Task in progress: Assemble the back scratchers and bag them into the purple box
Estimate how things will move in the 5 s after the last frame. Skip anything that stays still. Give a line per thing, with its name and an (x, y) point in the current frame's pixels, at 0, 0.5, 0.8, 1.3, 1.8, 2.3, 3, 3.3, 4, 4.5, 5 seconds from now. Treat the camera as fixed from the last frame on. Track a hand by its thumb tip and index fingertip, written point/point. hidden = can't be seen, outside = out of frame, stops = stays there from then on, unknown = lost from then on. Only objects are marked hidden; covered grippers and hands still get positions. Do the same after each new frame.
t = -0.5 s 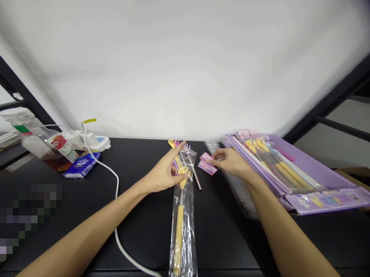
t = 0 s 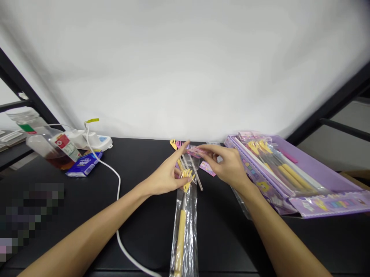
yellow back scratcher in a clear bag: (183, 214) (182, 215) (182, 217) (185, 210) (195, 199) (279, 154) (277, 165) (275, 164) (275, 164) (275, 164) hidden
pink label card: (195, 152) (197, 152) (195, 156) (191, 154) (186, 141) (259, 114) (262, 132) (258, 132) hidden hidden hidden
purple scratcher claw with telescopic metal shaft: (197, 174) (197, 174) (197, 174) (197, 174) (197, 174) (197, 174) (197, 174) (197, 174) (197, 156) (196, 158) (201, 151)
purple scratcher handle: hidden hidden hidden hidden hidden (192, 168) (192, 168) (192, 168) (180, 177) (176, 178) (173, 162)
left hand: (195, 180)/(190, 142) (195, 180)/(192, 141) (195, 182)/(192, 143) (194, 173)/(183, 135) (192, 158)/(175, 126) (245, 143)/(241, 128) (249, 158)/(252, 156) (185, 153)/(186, 155) (176, 165)/(175, 170) (174, 166)/(170, 171) (178, 162)/(173, 167)
right hand: (201, 153)/(195, 150) (205, 151)/(199, 148) (199, 153)/(197, 151) (200, 154)/(200, 144) (198, 155)/(204, 154) (271, 151)/(276, 148) (266, 144)/(265, 147) (209, 148)/(209, 145) (200, 164)/(206, 155) (197, 164)/(204, 152) (201, 152)/(202, 144)

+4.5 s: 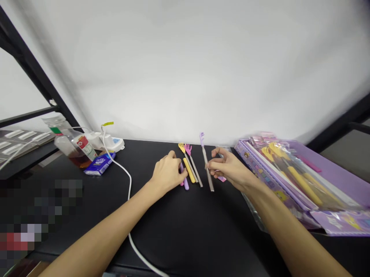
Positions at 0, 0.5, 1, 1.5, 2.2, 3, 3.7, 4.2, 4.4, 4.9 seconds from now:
purple scratcher claw with telescopic metal shaft: (206, 162) (215, 153) (214, 154) (215, 155) (214, 155) (224, 154) (221, 158) (212, 157) (210, 155) (210, 161)
purple scratcher handle: (185, 181) (182, 165) (178, 157) (170, 155) (173, 154) (188, 161) (187, 162) (185, 161) (181, 157) (187, 161)
pink scratcher handle: (182, 182) (182, 182) (182, 182) (184, 172) (182, 169) (187, 172) stops
left hand: (183, 169)/(178, 173) (186, 164)/(182, 170) (181, 160)/(178, 161) (176, 168)/(182, 169) (183, 168)/(181, 169) (191, 161)/(190, 167) (189, 164)/(189, 161) (189, 163)/(190, 161) (182, 161)/(182, 159) (187, 163)/(184, 162)
right hand: (206, 167)/(214, 156) (210, 155)/(211, 148) (210, 155)/(213, 150) (211, 155)/(214, 151) (212, 155)/(214, 151) (227, 139)/(224, 152) (215, 147)/(222, 168) (211, 149)/(215, 161) (219, 154)/(221, 157) (214, 160)/(213, 166)

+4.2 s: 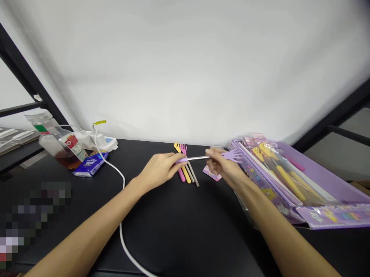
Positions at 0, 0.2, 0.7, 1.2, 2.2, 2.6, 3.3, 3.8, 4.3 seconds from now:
purple scratcher claw with telescopic metal shaft: (207, 157) (206, 155) (205, 161) (199, 166) (214, 148) (221, 147) (206, 147) (206, 150) (213, 146)
purple scratcher handle: (182, 161) (177, 157) (182, 161) (179, 168) (142, 160) (142, 154) (118, 151) (122, 154) hidden
left hand: (184, 163)/(185, 161) (177, 161)/(177, 159) (182, 163)/(180, 162) (189, 169)/(187, 177) (182, 156)/(181, 152) (172, 152)/(172, 152) (181, 151)/(182, 148) (185, 152)/(183, 155) (177, 150)/(174, 147)
right hand: (206, 149)/(210, 161) (214, 154)/(216, 157) (209, 159)/(208, 166) (206, 166)/(206, 174) (229, 139)/(228, 144) (249, 133)/(245, 144) (260, 131)/(258, 144) (259, 137)/(258, 147) (258, 134)/(259, 146)

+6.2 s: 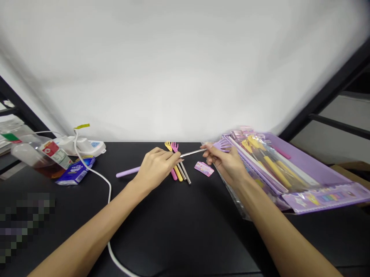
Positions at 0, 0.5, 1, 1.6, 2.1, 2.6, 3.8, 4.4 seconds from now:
purple scratcher claw with telescopic metal shaft: (195, 152) (197, 152) (206, 143) (218, 143) (185, 153) (187, 157) (190, 152) (193, 154)
purple scratcher handle: (128, 172) (177, 156) (121, 150) (114, 149) (123, 159) (122, 170) (168, 163) hidden
clear plastic sleeve bag: hidden hidden hidden hidden hidden hidden (232, 191) (229, 181)
left hand: (180, 159)/(176, 157) (183, 158)/(178, 155) (156, 149)/(156, 147) (152, 148)/(152, 150) (171, 157)/(165, 160) (175, 162)/(172, 165) (178, 160)/(182, 156) (187, 165)/(189, 163)
right hand: (208, 143)/(208, 147) (198, 149)/(195, 151) (244, 131)/(241, 138) (279, 131)/(266, 136) (198, 150)/(197, 156) (198, 151)/(192, 154) (203, 149)/(203, 144) (225, 164)/(223, 157)

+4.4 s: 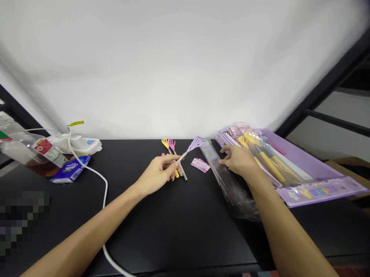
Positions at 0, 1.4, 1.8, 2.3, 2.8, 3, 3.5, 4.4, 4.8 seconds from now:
purple scratcher claw with telescopic metal shaft: (188, 150) (185, 153) (169, 137) (173, 137) (183, 152) (183, 155) (182, 158) (195, 148) (205, 140)
purple scratcher handle: hidden hidden (160, 156) (162, 159) (162, 161) (162, 162) (161, 163) (172, 159) (181, 154)
clear plastic sleeve bag: (225, 177) (246, 125) (228, 130) (203, 149) (220, 140) (219, 141) (217, 143) (220, 139) (217, 137)
left hand: (182, 162)/(185, 160) (177, 158)/(177, 168) (176, 150)/(172, 144) (179, 158)/(178, 147) (172, 157)/(179, 155) (173, 160)/(180, 162) (170, 162)/(174, 164) (170, 165)/(172, 163) (178, 159)/(171, 150)
right hand: (221, 161)/(219, 153) (233, 125)/(239, 127) (225, 128)/(228, 131) (193, 147)/(191, 147) (212, 136)/(210, 139) (210, 137)/(207, 144) (197, 144)/(195, 152) (209, 136)/(208, 137) (194, 145)/(190, 147)

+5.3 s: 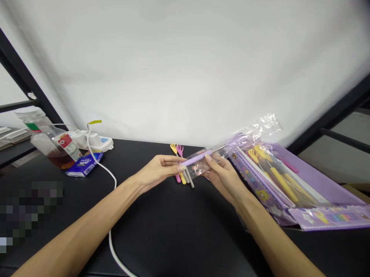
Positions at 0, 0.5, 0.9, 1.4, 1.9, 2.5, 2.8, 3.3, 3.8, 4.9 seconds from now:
purple scratcher claw with telescopic metal shaft: (223, 146) (228, 159) (228, 158) (231, 156) (212, 147) (208, 144) (216, 157) (187, 171) (182, 177) (177, 174)
purple scratcher handle: (193, 160) (196, 164) (196, 165) (202, 164) (195, 173) (195, 175) (186, 175) (166, 190) (144, 208) (136, 215)
clear plastic sleeve bag: (232, 143) (228, 159) (228, 158) (230, 158) (207, 157) (204, 155) (209, 160) (187, 171) (165, 193) (157, 197)
pink label card: (209, 175) (209, 175) (209, 175) (209, 175) (209, 175) (209, 175) (209, 175) (208, 173) (207, 172) (196, 168)
left hand: (186, 169)/(188, 162) (189, 168)/(182, 162) (190, 168)/(182, 167) (186, 172)/(188, 154) (195, 177)/(191, 178) (195, 178)/(187, 180) (186, 167)/(184, 171) (192, 177)/(190, 164) (188, 182)/(185, 179) (189, 174)/(191, 152)
right hand: (207, 154)/(199, 154) (207, 155)/(202, 154) (205, 159)/(203, 157) (211, 155)/(209, 157) (205, 160)/(200, 153) (194, 183)/(193, 154) (223, 147)/(217, 147) (196, 158)/(194, 161) (207, 173)/(212, 171) (193, 170)/(193, 169)

